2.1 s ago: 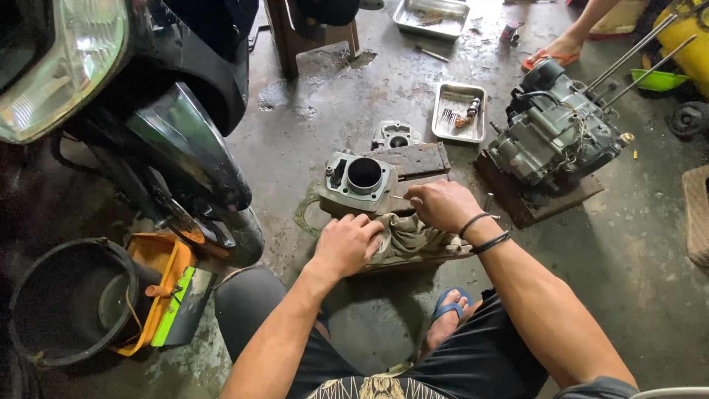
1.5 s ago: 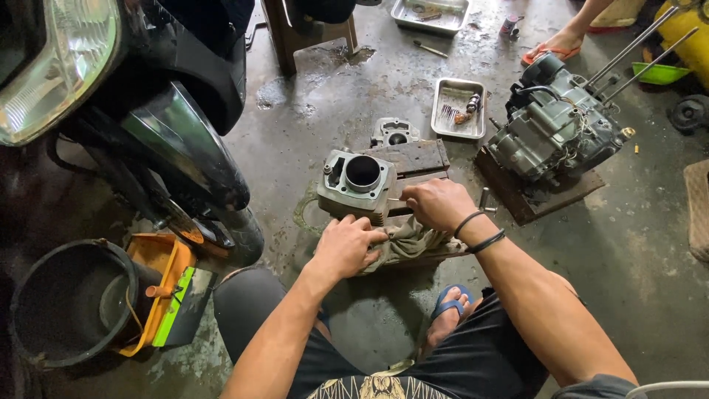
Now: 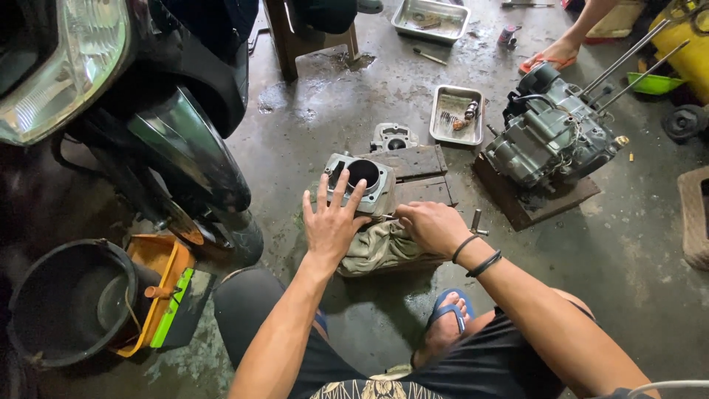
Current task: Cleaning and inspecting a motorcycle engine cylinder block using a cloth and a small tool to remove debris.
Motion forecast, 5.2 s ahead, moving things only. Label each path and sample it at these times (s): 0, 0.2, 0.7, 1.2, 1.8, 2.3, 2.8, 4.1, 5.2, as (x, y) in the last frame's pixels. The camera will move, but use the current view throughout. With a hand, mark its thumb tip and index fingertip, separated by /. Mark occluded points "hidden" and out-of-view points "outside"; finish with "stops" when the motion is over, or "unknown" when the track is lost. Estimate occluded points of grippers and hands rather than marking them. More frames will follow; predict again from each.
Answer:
thin metal T-handle tool: (432, 225) (433, 225) (448, 226) (460, 207) (444, 207) (443, 208) (442, 206) (439, 210) (439, 211)
left hand: (366, 218)/(364, 181) (367, 218)/(364, 181) (348, 254)/(338, 222) (346, 239)/(343, 200) (349, 229)/(345, 192) stops
right hand: (408, 217)/(403, 218) (408, 219)/(403, 218) (418, 219)/(417, 214) (423, 200)/(423, 201) (413, 199)/(411, 201) (412, 200)/(412, 203) (411, 200)/(409, 203) stops

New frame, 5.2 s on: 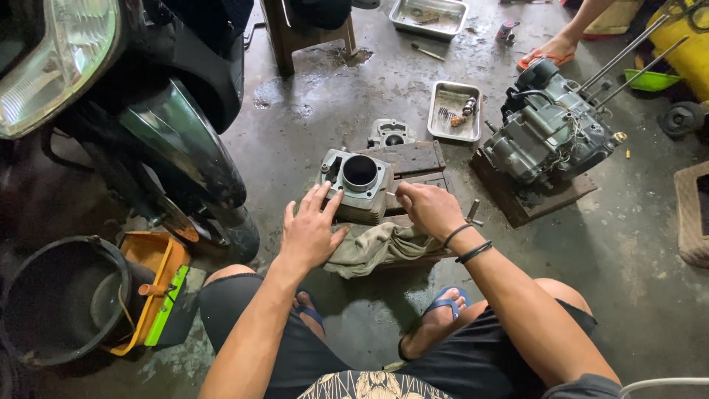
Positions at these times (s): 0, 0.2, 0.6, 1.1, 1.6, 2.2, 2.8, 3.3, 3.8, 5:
right hand: (405, 198)/(403, 197) (401, 209)/(399, 209) (406, 203)/(402, 204) (408, 202)/(407, 202) (402, 214)/(398, 214) (408, 199)/(404, 198) (403, 212)/(400, 214) (406, 206)/(404, 205) (405, 208)/(402, 208) (408, 212)/(407, 211)

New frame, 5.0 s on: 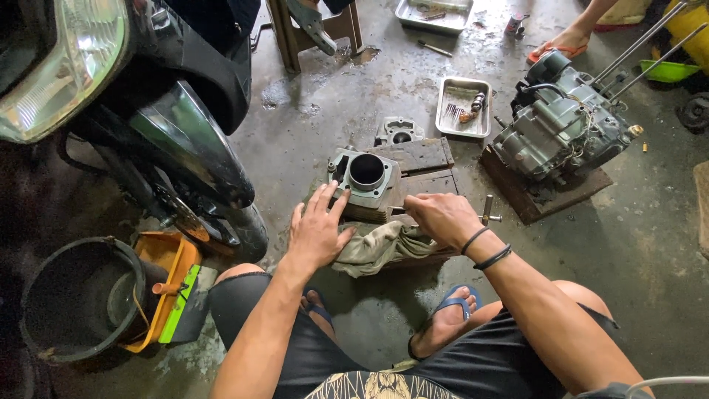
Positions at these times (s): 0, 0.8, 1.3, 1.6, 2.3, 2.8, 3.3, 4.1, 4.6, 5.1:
right hand: (415, 210)/(413, 209) (413, 211)/(411, 211) (414, 212)/(413, 212) (415, 208)/(411, 209) (418, 201)/(415, 199) (413, 207)/(409, 209) (410, 213)/(409, 212) (422, 198)/(422, 198) (417, 200)/(414, 195) (416, 202)/(414, 203)

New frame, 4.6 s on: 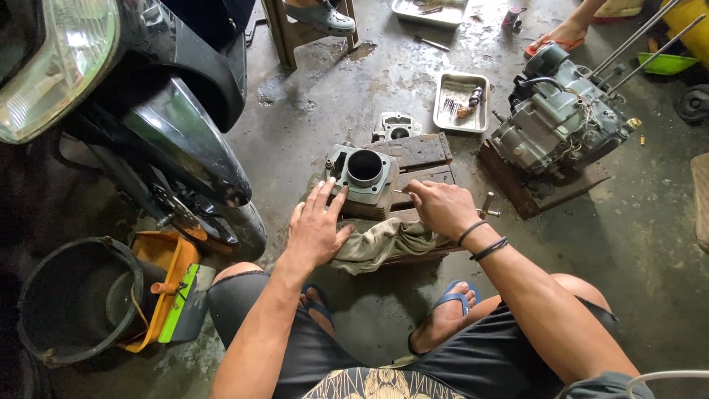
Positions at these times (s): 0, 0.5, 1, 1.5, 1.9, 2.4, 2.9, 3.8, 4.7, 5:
right hand: (415, 196)/(413, 192) (415, 198)/(413, 199) (412, 201)/(407, 204) (411, 209)/(409, 206) (407, 206)/(404, 210) (416, 206)/(412, 205) stops

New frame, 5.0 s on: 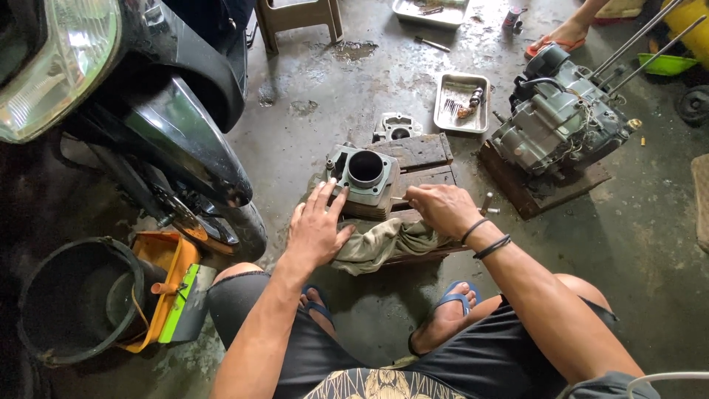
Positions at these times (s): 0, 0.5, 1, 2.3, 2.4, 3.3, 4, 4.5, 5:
right hand: (415, 199)/(412, 201) (416, 197)/(412, 196) (408, 204)/(405, 204) (414, 198)/(411, 200) (417, 198)/(412, 198) (408, 208)/(410, 207) (420, 204)/(420, 204) (420, 212)/(421, 210) (422, 215)/(420, 212)

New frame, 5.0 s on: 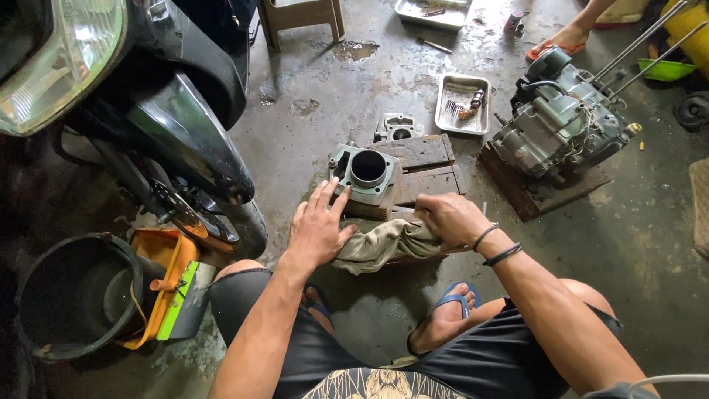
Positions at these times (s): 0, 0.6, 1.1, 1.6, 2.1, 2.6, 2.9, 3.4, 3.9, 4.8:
dirty beige cloth rag: (381, 244) (381, 244) (370, 244) (385, 244) (382, 239) (386, 239) (384, 236) (375, 227) (470, 132) (419, 140)
thin metal T-handle tool: (443, 215) (440, 218) (432, 236) (427, 236) (420, 238) (417, 241) (412, 246) (407, 242) (512, 174) (469, 181)
left hand: (354, 227)/(349, 188) (350, 221)/(348, 187) (351, 215)/(334, 174) (363, 242)/(377, 221) (385, 247)/(383, 209) (395, 237)/(378, 219) (386, 218)/(367, 203) (379, 215)/(370, 204) (351, 201)/(333, 179) (364, 194)/(344, 167)
right hand: (423, 215)/(421, 212) (422, 212)/(408, 203) (393, 235)/(400, 216) (397, 234)/(391, 221) (392, 236)/(385, 229) (404, 199)/(389, 202) (397, 214)/(388, 237) (380, 244)/(372, 225) (488, 133)/(494, 133) (426, 169)/(437, 170)

